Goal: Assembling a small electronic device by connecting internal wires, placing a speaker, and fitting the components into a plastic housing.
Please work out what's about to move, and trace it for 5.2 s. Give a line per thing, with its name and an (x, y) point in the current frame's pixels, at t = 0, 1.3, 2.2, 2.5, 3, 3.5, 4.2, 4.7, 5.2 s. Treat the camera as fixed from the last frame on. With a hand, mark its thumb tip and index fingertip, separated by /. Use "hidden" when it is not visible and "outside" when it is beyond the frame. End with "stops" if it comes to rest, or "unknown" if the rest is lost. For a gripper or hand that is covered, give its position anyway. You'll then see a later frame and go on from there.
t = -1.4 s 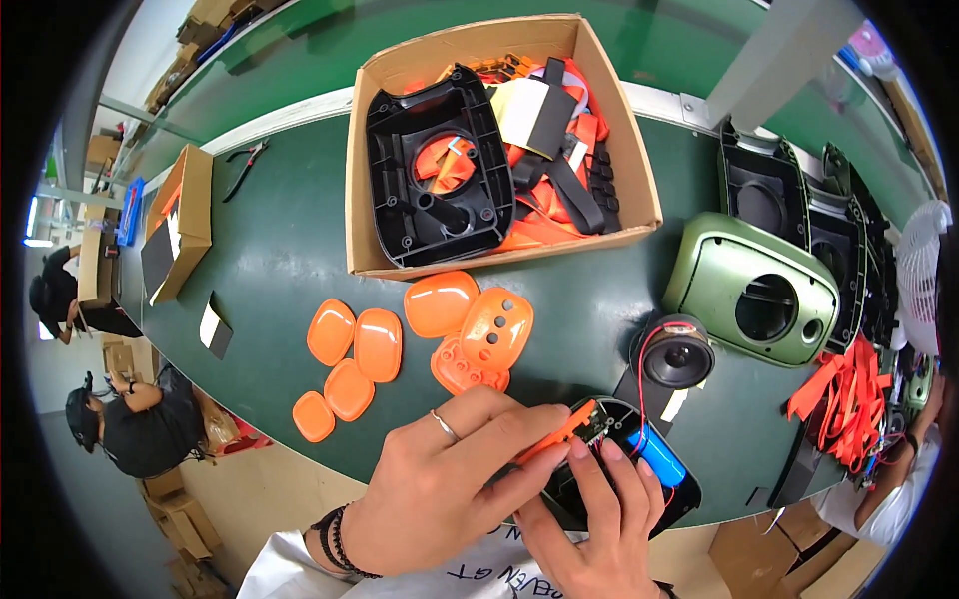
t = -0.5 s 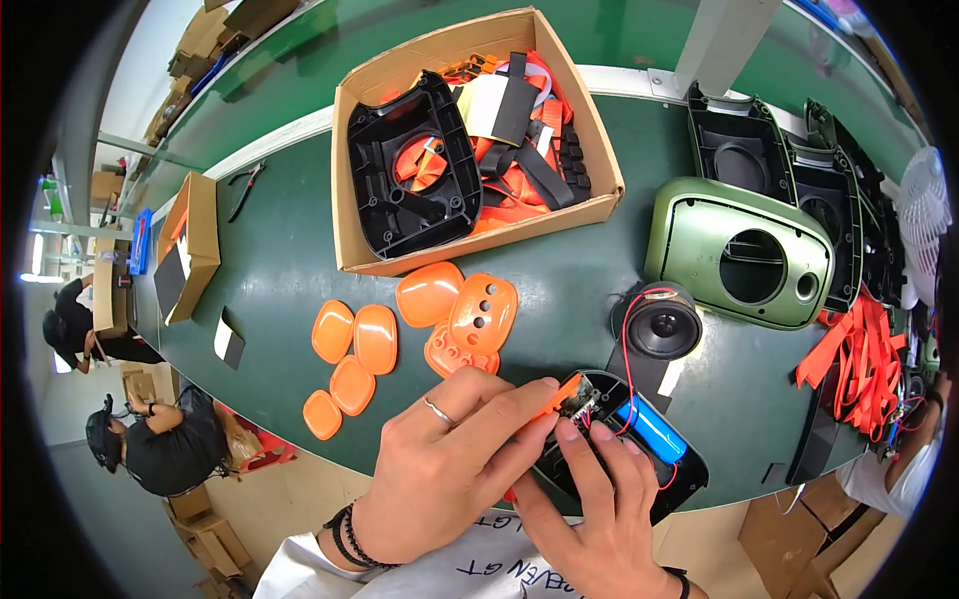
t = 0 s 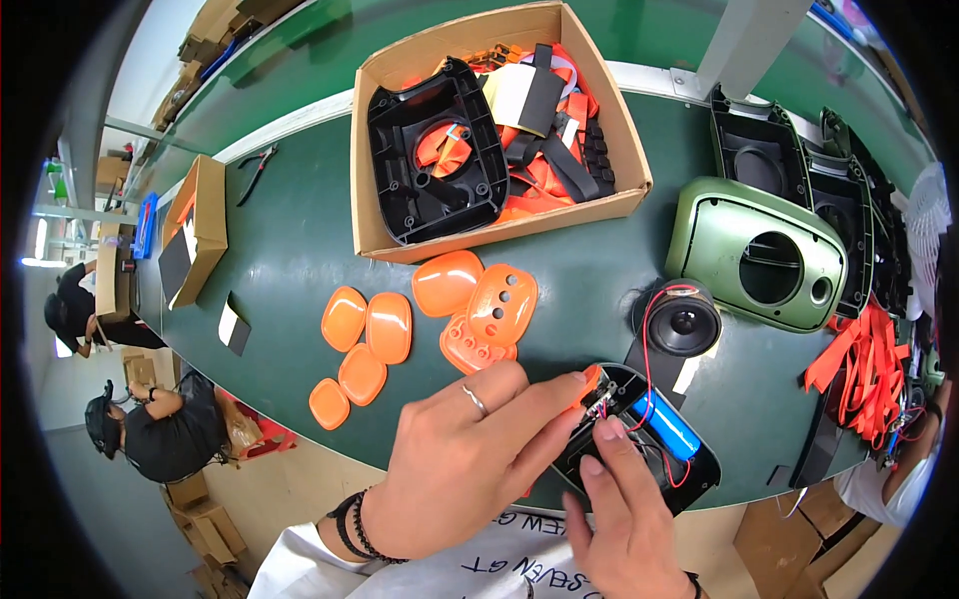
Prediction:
speaker housing half with blue battery: (641, 442) (640, 440) (636, 444) (636, 443) (636, 444) (637, 444) (615, 445) (644, 467) (655, 476)
orange button panel: (587, 380) (571, 401) (576, 397) (573, 405) (575, 408) (585, 410) (521, 384) stops
left hand: (556, 421)/(564, 382) (576, 423)/(565, 391) (574, 427)/(586, 374) (574, 436)/(584, 372) (582, 438)/(588, 372) (581, 441)/(588, 378) (541, 428)/(537, 378) (579, 460)/(599, 406) (593, 469)/(614, 416)
right hand: (583, 495)/(583, 454) (580, 500)/(588, 446) (585, 496)/(589, 450) (586, 498)/(590, 452) (587, 498)/(601, 447) (594, 480)/(600, 414) (588, 501)/(620, 444) (596, 540)/(650, 509) (605, 569)/(666, 534)

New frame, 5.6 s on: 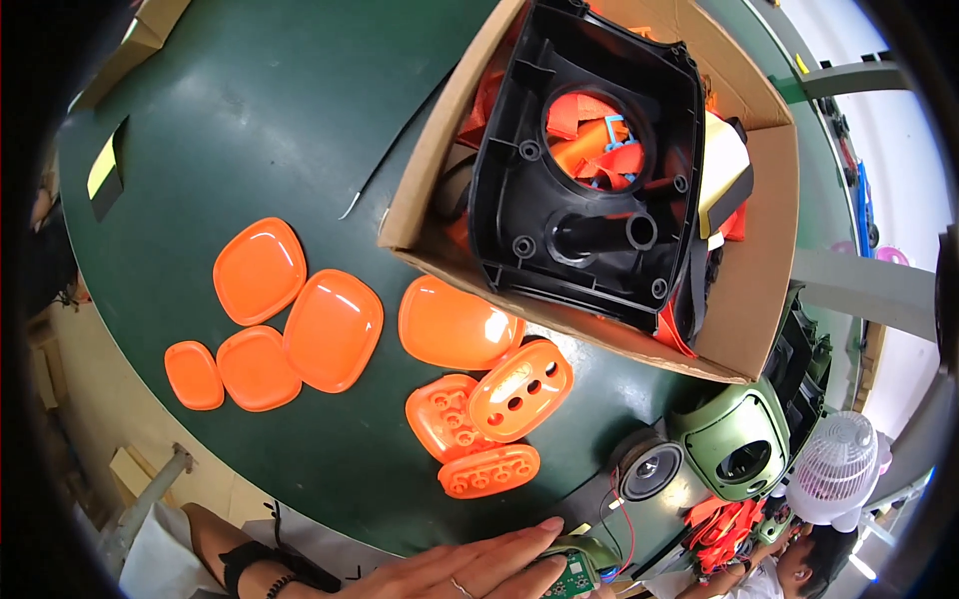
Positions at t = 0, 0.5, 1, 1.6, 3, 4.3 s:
orange button panel: (489, 470) (489, 470) (489, 470) (489, 470) (545, 534) (550, 529)
left hand: outside/(551, 562) (523, 592)/(547, 543) (526, 590)/(558, 524) (510, 578)/(542, 528) (529, 556)/(544, 522) (530, 549)/(556, 512)
right hand: outside/(556, 596) (504, 592)/(549, 579) (503, 591)/(545, 579) (493, 566)/(563, 544) (484, 552)/(551, 533) (491, 557)/(550, 535)

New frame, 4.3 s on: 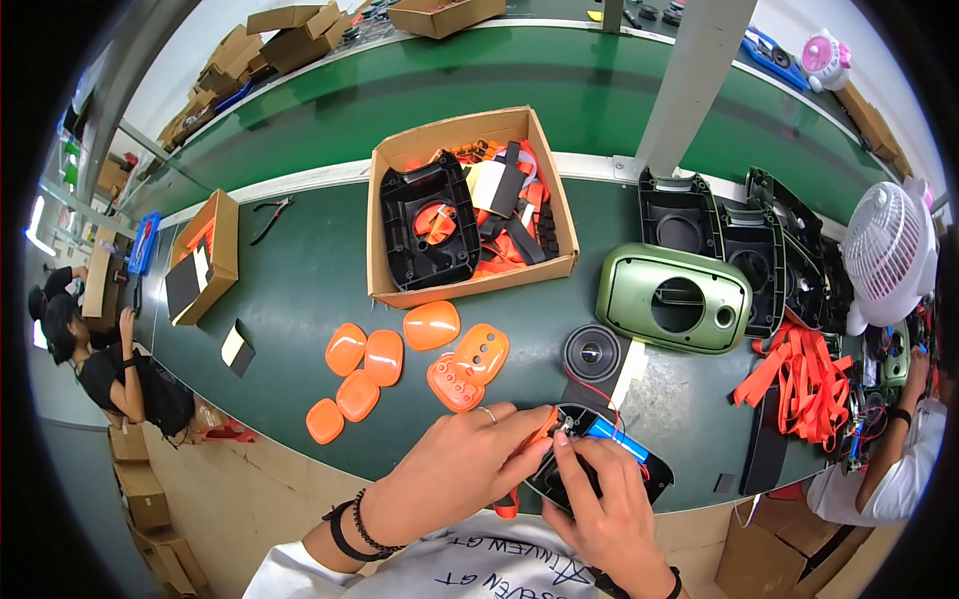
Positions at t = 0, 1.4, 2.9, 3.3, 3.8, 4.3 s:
left hand: (541, 452)/(544, 415) (541, 440)/(548, 399) (515, 507)/(521, 444) (509, 489)/(519, 429) (537, 444)/(546, 407) (535, 446)/(540, 412)
right hand: (556, 501)/(558, 440) (550, 500)/(562, 452) stops

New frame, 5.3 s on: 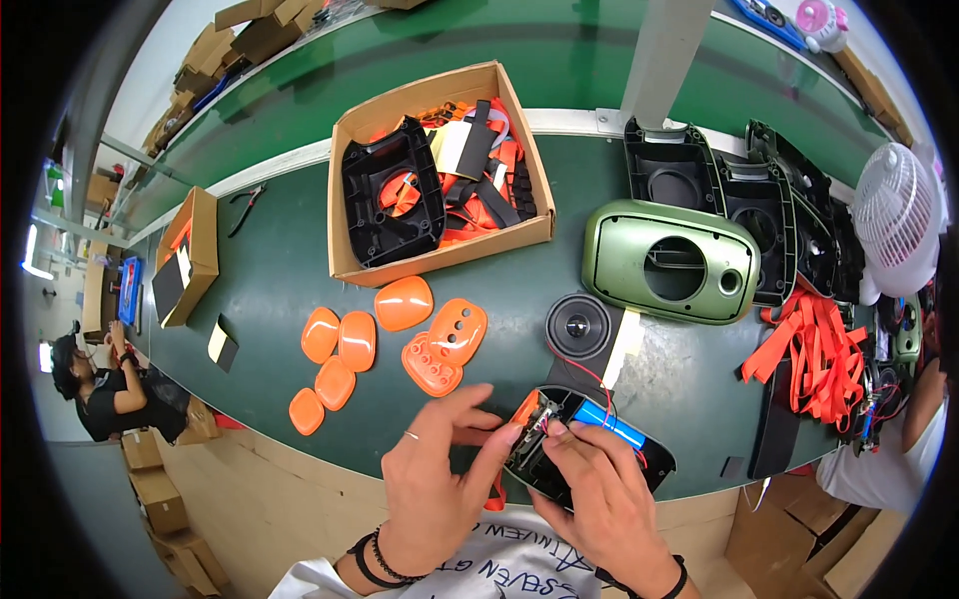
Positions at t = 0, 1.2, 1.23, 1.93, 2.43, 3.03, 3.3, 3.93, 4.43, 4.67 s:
speaker housing half with blue battery: (590, 446) (598, 475) (601, 475) (566, 517) outside outside outside outside (480, 473) (537, 445)
orange button panel: (523, 410) (523, 404) (524, 405) (515, 414) (531, 410) hidden hidden hidden (485, 365) (504, 371)
small orange end cover: (306, 410) (306, 410) (306, 410) (306, 410) (310, 410) (405, 486) (456, 496) (565, 505) (632, 502) (636, 508)
orange wrist strap loop: (494, 494) (494, 509) (496, 509) (470, 515) (340, 555) stops
left hand: (516, 435)/(489, 399) (507, 427)/(476, 389) (508, 427)/(476, 389) (477, 421)/(451, 382) (334, 421)/(299, 390) (443, 528)/(448, 461) (560, 556)/(588, 461) (585, 536)/(586, 429) (556, 513)/(556, 414) (568, 516)/(568, 420)
right hand: (546, 490)/(551, 439) (550, 487)/(549, 434) (549, 487)/(548, 434) (542, 487)/(542, 447) (592, 503)/(666, 445) (527, 490)/(639, 436) outside/(566, 500) (648, 546)/(684, 470) (602, 538)/(677, 486) (590, 541)/(666, 506)

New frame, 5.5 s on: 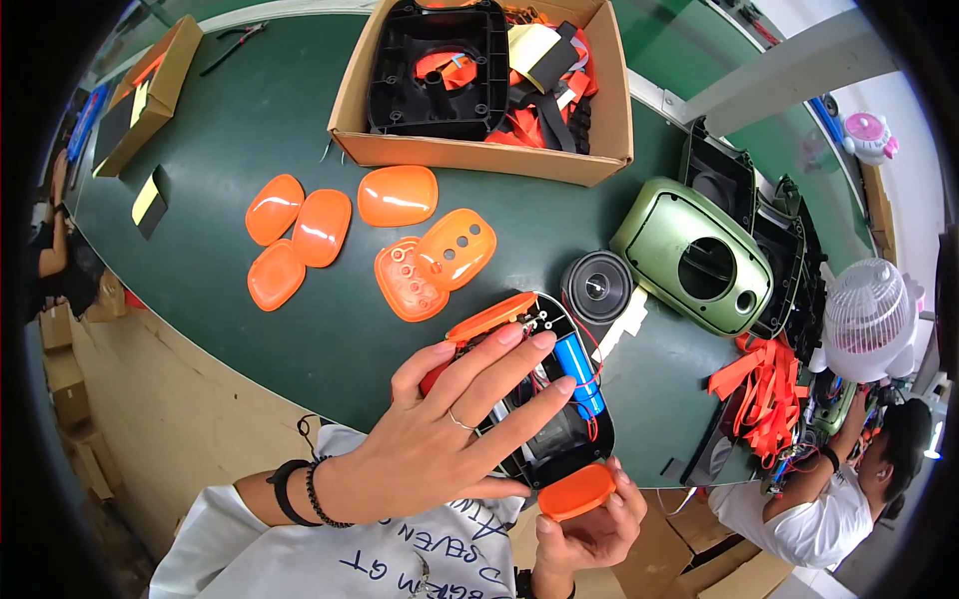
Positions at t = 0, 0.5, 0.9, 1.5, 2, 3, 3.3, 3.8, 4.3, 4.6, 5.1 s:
speaker housing half with blue battery: (536, 392) (536, 388) (532, 390) (555, 414) (547, 395) (541, 384) (541, 384) (534, 387) (534, 396) (537, 406) (534, 406)
orange button panel: (490, 317) (494, 319) (495, 325) (470, 308) (444, 316) (472, 336) (472, 336) (460, 337) (462, 354) (456, 359) (449, 362)
small orange end cover: (577, 491) (577, 487) (575, 484) (572, 476) (623, 457) (622, 477) (622, 477) (610, 464) (608, 457) (608, 466) (607, 457)
small cardboard box of orange strips: (147, 97) (147, 97) (147, 97) (147, 97) (147, 97) (139, 121) (147, 143) (184, 154) stops
long orange handle strip: hidden hidden hidden hidden hidden hidden hidden hidden hidden (197, 81) (66, 205)
orange wrist strap loop: (342, 528) (342, 528) (342, 528) (342, 528) (342, 528) (342, 528) (342, 528) (393, 477) (408, 469) (410, 464) (419, 448)
left hand: (528, 492)/(553, 392) (527, 494)/(555, 394) (524, 494)/(555, 396) (519, 483)/(547, 378) (498, 464)/(521, 387) (153, 164)/(160, 151) (186, 209)/(194, 190) (181, 182)/(179, 149) (224, 144)/(221, 124) (186, 112)/(183, 100) unknown
right hand: (524, 524)/(609, 495) (527, 514)/(607, 489) (525, 508)/(603, 483) (517, 489)/(598, 466) (667, 484)/(698, 472) (637, 456)/(647, 437) (619, 452)/(637, 433) (529, 451)/(625, 402) (544, 449)/(632, 400) (543, 460)/(632, 414) (587, 525)/(648, 478)

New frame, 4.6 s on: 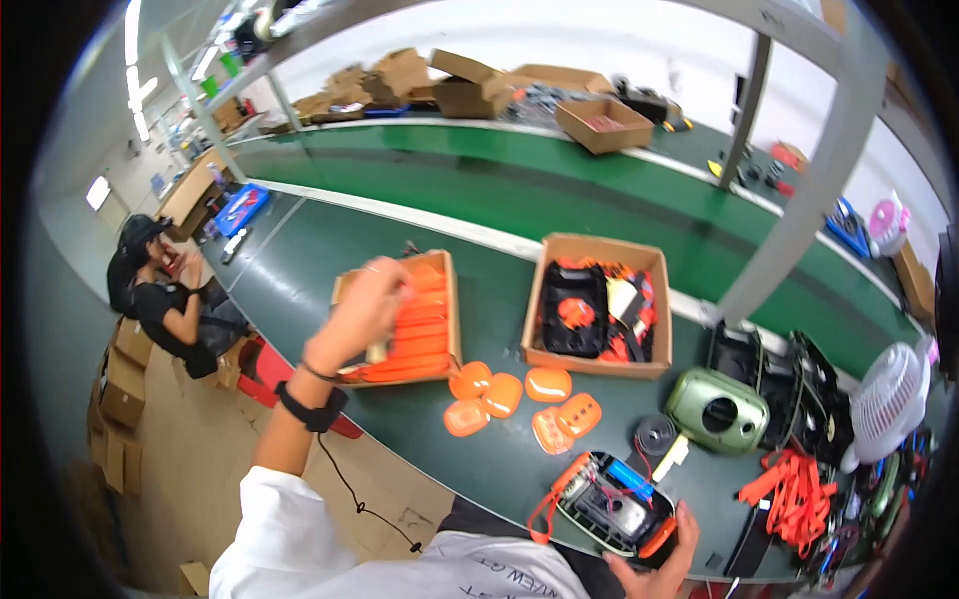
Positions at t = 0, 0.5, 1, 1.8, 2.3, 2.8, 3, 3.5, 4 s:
long orange handle strip: (412, 279) (348, 325) (565, 561) (614, 563) (634, 555) (621, 585) (600, 576) (584, 562) (585, 552)
orange wrist strap loop: (541, 518) (544, 517) (544, 517) (545, 511) (523, 483) stops
left hand: (403, 296)/(400, 287) (297, 304)/(319, 285) (532, 543)/(546, 526) (550, 556)/(553, 540) (531, 528)/(532, 499) (535, 529)/(532, 508) (534, 547)/(535, 535) (539, 555)/(542, 551) (547, 533)/(552, 538)
right hand: (615, 551)/(677, 511) (643, 581)/(689, 552) (597, 583)/(590, 577) (639, 582)/(626, 582) (629, 579)/(612, 578) (569, 590)/(585, 579) (553, 572)/(566, 563) (612, 586)/(602, 585) (625, 590)/(613, 591)

